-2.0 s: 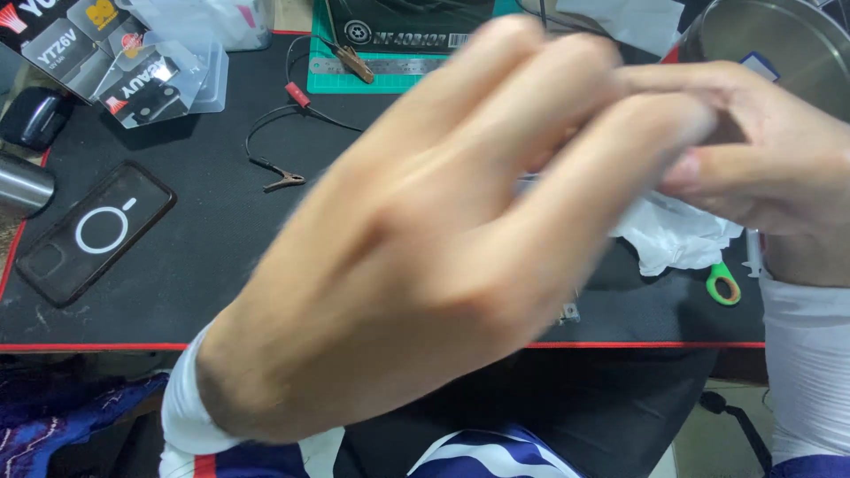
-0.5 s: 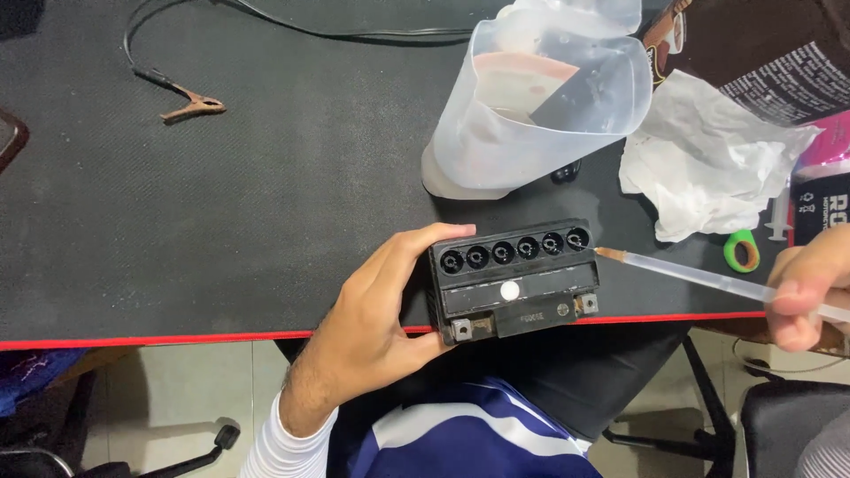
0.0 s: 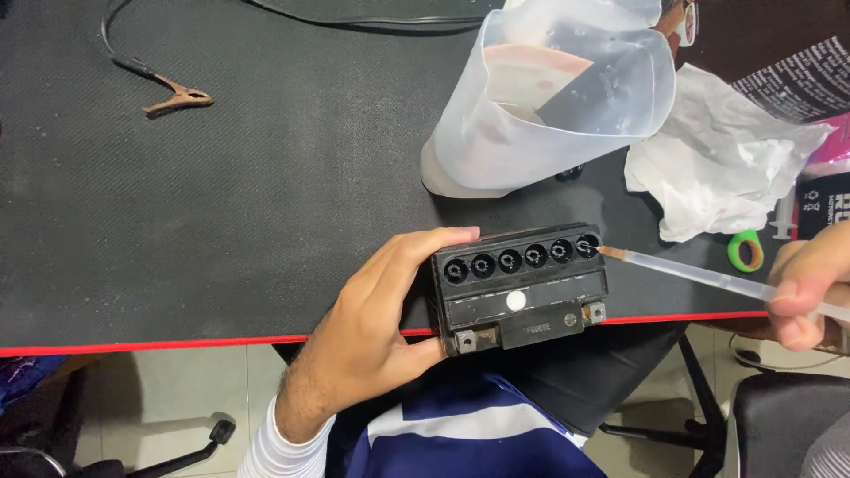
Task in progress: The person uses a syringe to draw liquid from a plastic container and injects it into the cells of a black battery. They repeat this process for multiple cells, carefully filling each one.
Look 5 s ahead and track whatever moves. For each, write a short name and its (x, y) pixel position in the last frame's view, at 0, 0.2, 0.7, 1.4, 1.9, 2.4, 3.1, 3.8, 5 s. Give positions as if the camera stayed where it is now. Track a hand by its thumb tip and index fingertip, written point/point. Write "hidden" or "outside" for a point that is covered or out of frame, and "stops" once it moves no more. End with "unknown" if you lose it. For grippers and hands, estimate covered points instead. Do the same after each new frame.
thin syringe with orange needle hub: (711, 279) (711, 282) (711, 286) (711, 286) (711, 285) (710, 288) (709, 290) (709, 290) (700, 335)
left hand: (476, 325)/(466, 240) (476, 325)/(465, 237) (477, 323)/(466, 237) (476, 320)/(466, 237) (478, 325)/(469, 238) (474, 321)/(468, 238) (476, 324)/(468, 240) (475, 323)/(469, 239) (512, 407)/(482, 397)
right hand: (793, 319)/(805, 324) (806, 318)/(777, 312) (801, 363)/(784, 314) (827, 334)/(775, 320) (846, 319)/(768, 319) (849, 331)/(779, 327) (845, 359)/(796, 337) outside/(803, 342) (764, 409)/(759, 399)

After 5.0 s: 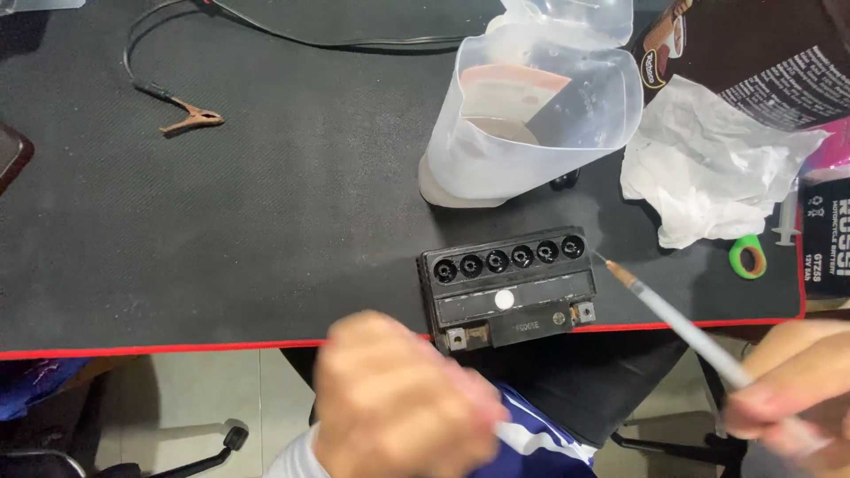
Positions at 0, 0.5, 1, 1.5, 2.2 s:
thin syringe with orange needle hub: (697, 340) (633, 344) (602, 343) (616, 347) (616, 329)
left hand: (494, 403)/(469, 395) (650, 446)/(672, 467) (632, 459)/(633, 451) (648, 454)/(655, 454) (638, 424)/(664, 428)
right hand: (763, 415)/(757, 404) outside/(664, 451) (633, 474)/(621, 422) (622, 397)/(611, 365) (639, 379)/(619, 349)

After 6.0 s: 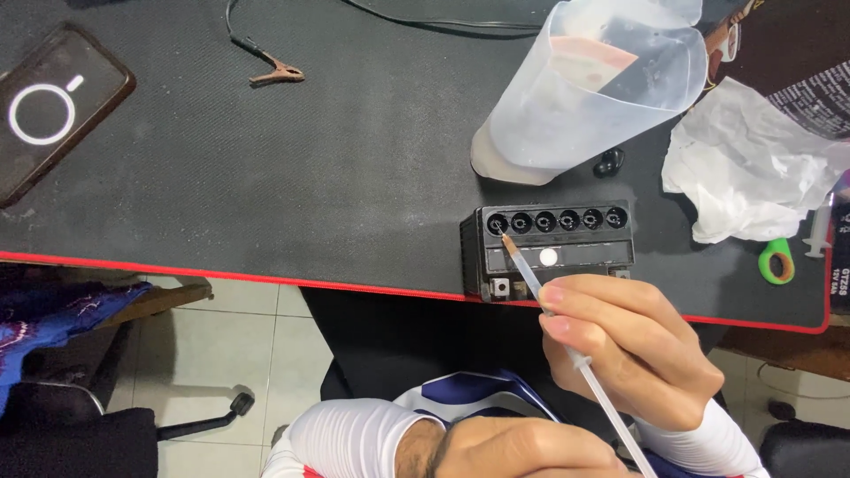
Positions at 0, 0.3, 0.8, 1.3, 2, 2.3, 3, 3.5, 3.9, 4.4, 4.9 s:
thin syringe with orange needle hub: (556, 320) (555, 321) (554, 326) (551, 324) (545, 321) (559, 322) (585, 322) (577, 312) (590, 316) (597, 315) (610, 316)
left hand: outside/(611, 461) (640, 448)/(633, 450) (611, 409)/(631, 428) (604, 411)/(612, 414) (583, 402)/(594, 398) (592, 400)/(610, 414) (628, 417)/(644, 413) (619, 401)/(640, 416) (647, 432)/(652, 447) (599, 450)/(635, 448) (619, 453)/(650, 460)
right hand: (544, 305)/(558, 315) (545, 312)/(552, 319) (547, 319)/(558, 330) (561, 347)/(558, 335) (566, 363)/(552, 334) (565, 339)/(571, 339) (595, 327)/(595, 333) (574, 316)/(580, 325) (582, 315)/(594, 327) (591, 317)/(600, 325) (606, 319)/(613, 329)

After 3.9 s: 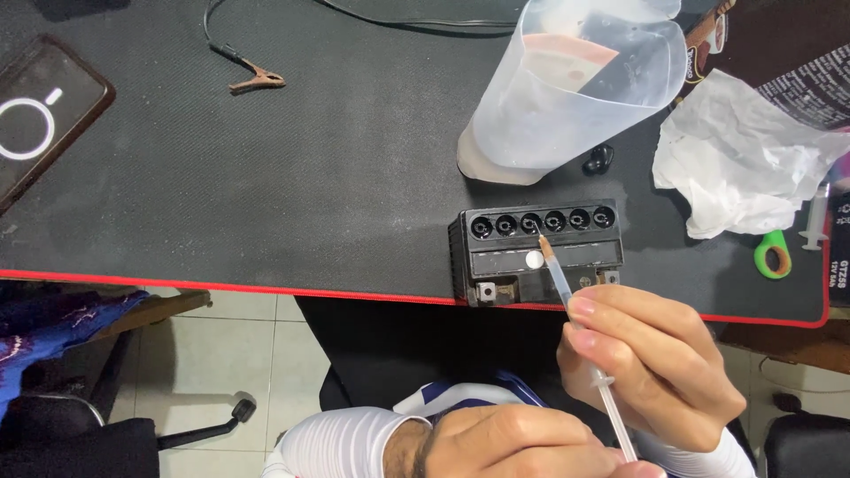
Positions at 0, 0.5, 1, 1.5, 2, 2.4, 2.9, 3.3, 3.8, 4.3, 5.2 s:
thin syringe with orange needle hub: (576, 319) (584, 317) (598, 318) (605, 314) (603, 312) (619, 309) (622, 308) (632, 319) (641, 322) (635, 324) (544, 323)
left hand: (636, 437)/(640, 453) (588, 456)/(624, 454) (609, 458)/(640, 466) (609, 463)/(639, 463) (598, 464)/(627, 460) (599, 475)/(626, 461) (611, 448)/(651, 463) outside outside outside/(644, 476) outside
right hand: (569, 317)/(581, 329) (578, 319)/(588, 327) (594, 321)/(601, 331) (602, 320)/(605, 325) (597, 318)/(604, 321) (609, 318)/(618, 318) (615, 316)/(622, 314) (621, 330)/(631, 327) (629, 331)/(638, 329) (622, 332)/(637, 333) (538, 312)/(548, 329)

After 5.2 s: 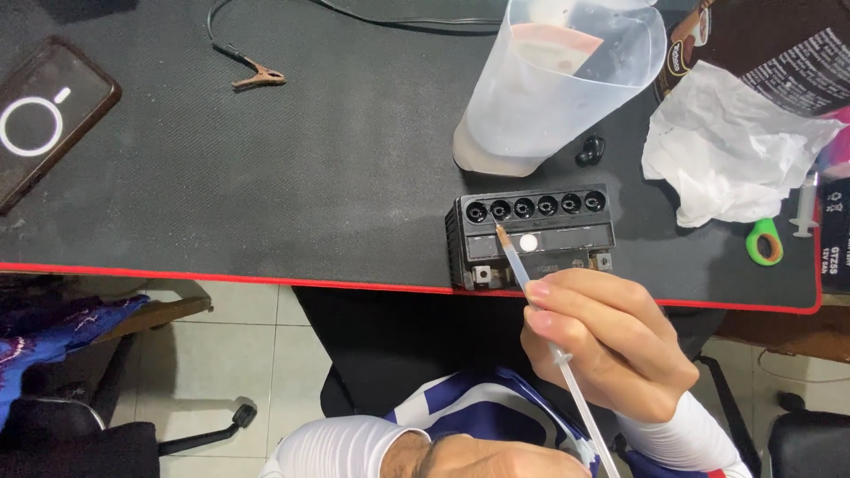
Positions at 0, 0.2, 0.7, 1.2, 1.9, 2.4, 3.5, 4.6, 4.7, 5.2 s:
thin syringe with orange needle hub: (537, 303) (536, 303) (540, 300) (540, 303) (539, 310) (546, 299) (536, 283) (525, 292) stops
left hand: (560, 463)/(587, 458) (562, 465)/(590, 464) (560, 470)/(593, 468) outside (582, 401)/(579, 399) (592, 402)/(585, 390) (580, 407)/(581, 400) (575, 423)/(595, 431) (579, 427)/(599, 435) (587, 438)/(615, 452)
right hand: (530, 293)/(540, 308) (532, 288)/(539, 307) (542, 284)/(543, 307) (539, 288)/(542, 307) (551, 314)/(549, 324) (552, 315)/(556, 316) (541, 290)/(544, 299) (527, 287)/(532, 302) stops

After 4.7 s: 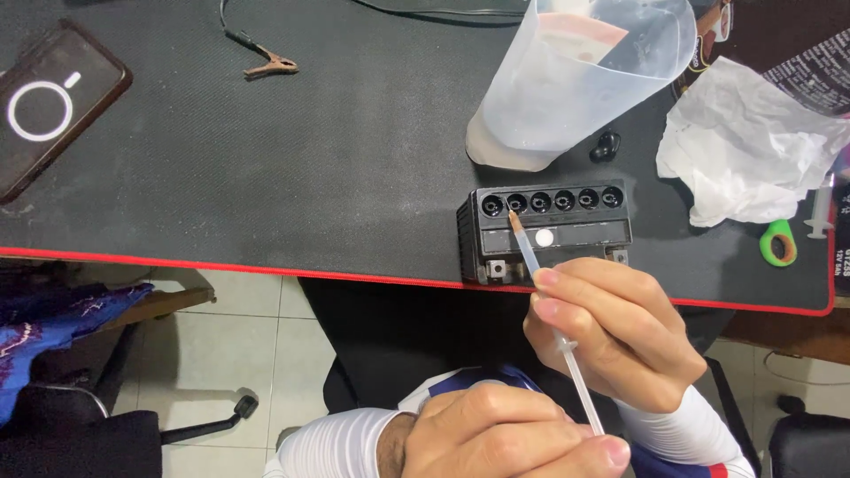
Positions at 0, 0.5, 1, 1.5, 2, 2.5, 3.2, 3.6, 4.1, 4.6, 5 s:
thin syringe with orange needle hub: (543, 288) (544, 288) (547, 288) (547, 297) (556, 301) (552, 304) hidden hidden hidden (600, 2) (598, 10)
left hand: (599, 424)/(620, 433) (606, 436)/(635, 450) (607, 442)/(635, 455) (599, 473)/(607, 465) (612, 461)/(644, 469) (596, 404)/(597, 397) outside outside (596, 47)/(589, 30) (567, 43)/(606, 7) (552, 57)/(608, 4)
right hand: (544, 283)/(548, 298) (543, 280)/(548, 295) (548, 281)/(553, 296) (546, 293)/(552, 307) (560, 296)/(555, 307) (557, 323)/(557, 318) outside (589, 58)/(606, 20) (560, 79)/(587, 18) (549, 90)/(595, 74) (559, 66)/(599, 91)

